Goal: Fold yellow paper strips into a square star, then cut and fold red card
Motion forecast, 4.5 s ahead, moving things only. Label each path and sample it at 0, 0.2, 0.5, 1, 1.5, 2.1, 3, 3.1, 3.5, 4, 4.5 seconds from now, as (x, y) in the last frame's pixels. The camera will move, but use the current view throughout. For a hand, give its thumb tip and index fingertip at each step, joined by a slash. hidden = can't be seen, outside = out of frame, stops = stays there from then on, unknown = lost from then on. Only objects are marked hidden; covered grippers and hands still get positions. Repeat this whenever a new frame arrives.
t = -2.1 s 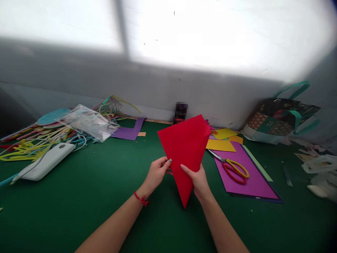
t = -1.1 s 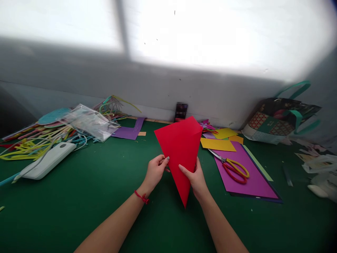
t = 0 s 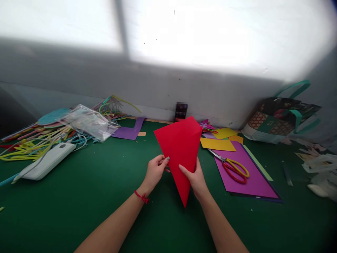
red card sheet: (181, 153) (181, 153) (179, 147) (184, 141) (181, 142) (181, 142) (177, 141) (177, 142) (177, 142) (182, 143) (192, 146)
left hand: (170, 158)/(170, 162) (170, 158)/(170, 162) (169, 153)/(169, 158) (174, 146)/(173, 151) (172, 145)/(171, 150) (172, 145)/(171, 149) (169, 144)/(168, 149) (169, 144)/(168, 149) (170, 143)/(168, 148) (173, 145)/(172, 149) (178, 146)/(179, 149)
right hand: (182, 164)/(190, 152) (182, 165)/(190, 152) (180, 163)/(185, 152) (182, 161)/(186, 151) (181, 162)/(189, 152) (181, 160)/(190, 152) (179, 165)/(187, 152) (179, 164)/(187, 153) (180, 162)/(187, 152) (184, 158)/(184, 152) (189, 156)/(191, 150)

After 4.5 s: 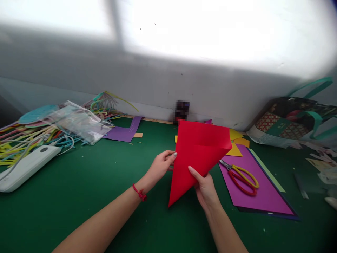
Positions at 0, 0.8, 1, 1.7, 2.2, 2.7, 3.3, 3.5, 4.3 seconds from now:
red card sheet: (195, 153) (192, 152) (191, 151) (195, 164) (196, 170) (188, 172) (186, 182) (187, 183) (192, 187)
left hand: (178, 154)/(180, 156) (170, 155)/(167, 163) (170, 155)/(167, 163) (170, 160)/(163, 167) (171, 164)/(166, 171) (178, 159)/(181, 165) (176, 157)/(176, 167) (177, 159)/(176, 169) (178, 161)/(178, 173)
right hand: (192, 166)/(194, 157) (212, 153)/(209, 153) (228, 143)/(222, 143) (221, 144)/(217, 141) (198, 153)/(198, 151) (190, 154)/(192, 158) (187, 156)/(185, 148) (189, 156)/(187, 154) (192, 158)/(191, 159)

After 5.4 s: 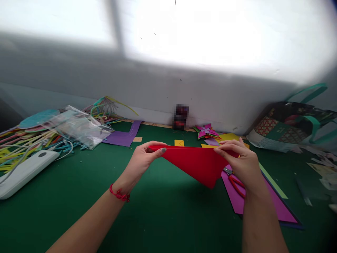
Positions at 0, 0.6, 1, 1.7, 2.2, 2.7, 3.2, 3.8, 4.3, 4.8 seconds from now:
red card sheet: (200, 162) (203, 162) (204, 164) (205, 164) (200, 165) (199, 167) (199, 169) (200, 176) (200, 180) (201, 181)
left hand: (166, 148)/(167, 145) (162, 144)/(170, 139) (163, 146)/(172, 142) (164, 145)/(170, 142) (171, 150)/(172, 148) (168, 149)/(169, 149) (168, 149)/(168, 150) (171, 156)/(172, 155) (171, 156)/(173, 155) (173, 156)/(175, 156)
right hand: (217, 151)/(218, 152) (223, 151)/(225, 152) (226, 151)/(226, 151) (225, 151)/(226, 152) (220, 151)/(222, 153) (218, 152)/(219, 153) (218, 155)/(217, 153) (206, 162)/(202, 152) (196, 161)/(195, 163) (199, 162)/(194, 163)

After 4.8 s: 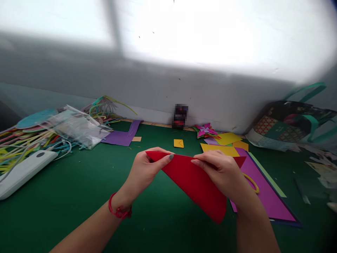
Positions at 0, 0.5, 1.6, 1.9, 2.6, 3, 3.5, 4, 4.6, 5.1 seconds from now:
red card sheet: (200, 180) (201, 181) (213, 179) (214, 174) (215, 172) (214, 172) (214, 172) (213, 174) stops
left hand: (171, 156)/(173, 156) (173, 156)/(174, 156) (162, 147)/(167, 146) (170, 153)/(171, 151) (166, 149)/(169, 148) (166, 150)/(169, 149) (166, 151)/(169, 149) (168, 152)/(168, 151) (166, 150)/(169, 152) (156, 145)/(168, 150)
right hand: (197, 161)/(193, 163) (198, 160)/(192, 162) (215, 162)/(210, 160) (213, 159)/(210, 158) (214, 159)/(209, 158) (212, 158)/(209, 158) (214, 159)/(209, 158) stops

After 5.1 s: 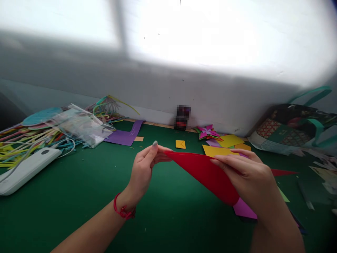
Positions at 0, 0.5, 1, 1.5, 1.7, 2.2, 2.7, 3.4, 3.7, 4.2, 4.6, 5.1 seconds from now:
red card sheet: (216, 175) (218, 178) (218, 179) (220, 181) (220, 182) (221, 182) (222, 183) (221, 182) (221, 183) (218, 184) stops
left hand: (160, 145)/(172, 150) (169, 149)/(175, 146) (172, 152)/(181, 150) (171, 154)/(182, 152) (172, 155)/(181, 151) (172, 156)/(180, 153) (171, 154)/(172, 155) (170, 154)/(170, 156) (169, 151)/(170, 152) (176, 158)/(184, 154) (173, 154)/(184, 154) (179, 162)/(189, 160)

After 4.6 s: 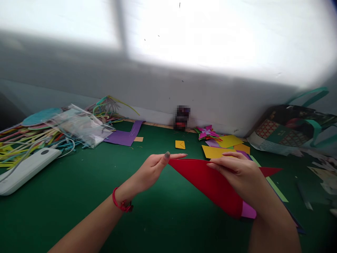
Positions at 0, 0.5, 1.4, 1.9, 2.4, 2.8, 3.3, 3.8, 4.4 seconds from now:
red card sheet: (217, 184) (217, 184) (221, 193) (216, 193) (218, 197) (218, 193) (221, 197) (220, 197) (215, 193)
left hand: (173, 154)/(184, 154) (179, 162)/(189, 160) (176, 158)/(184, 161) (181, 161)/(187, 162) (179, 159)/(187, 160) (176, 156)/(186, 153) (175, 154)/(184, 153) (172, 154)/(182, 146) (185, 174)/(191, 169)
right hand: (214, 165)/(209, 165) (213, 166)/(210, 166) (211, 167)/(206, 167) (209, 167)/(204, 168) (208, 167)/(202, 168) (210, 165)/(205, 167) (211, 166)/(206, 169) (209, 167)/(204, 169) (208, 167)/(203, 169)

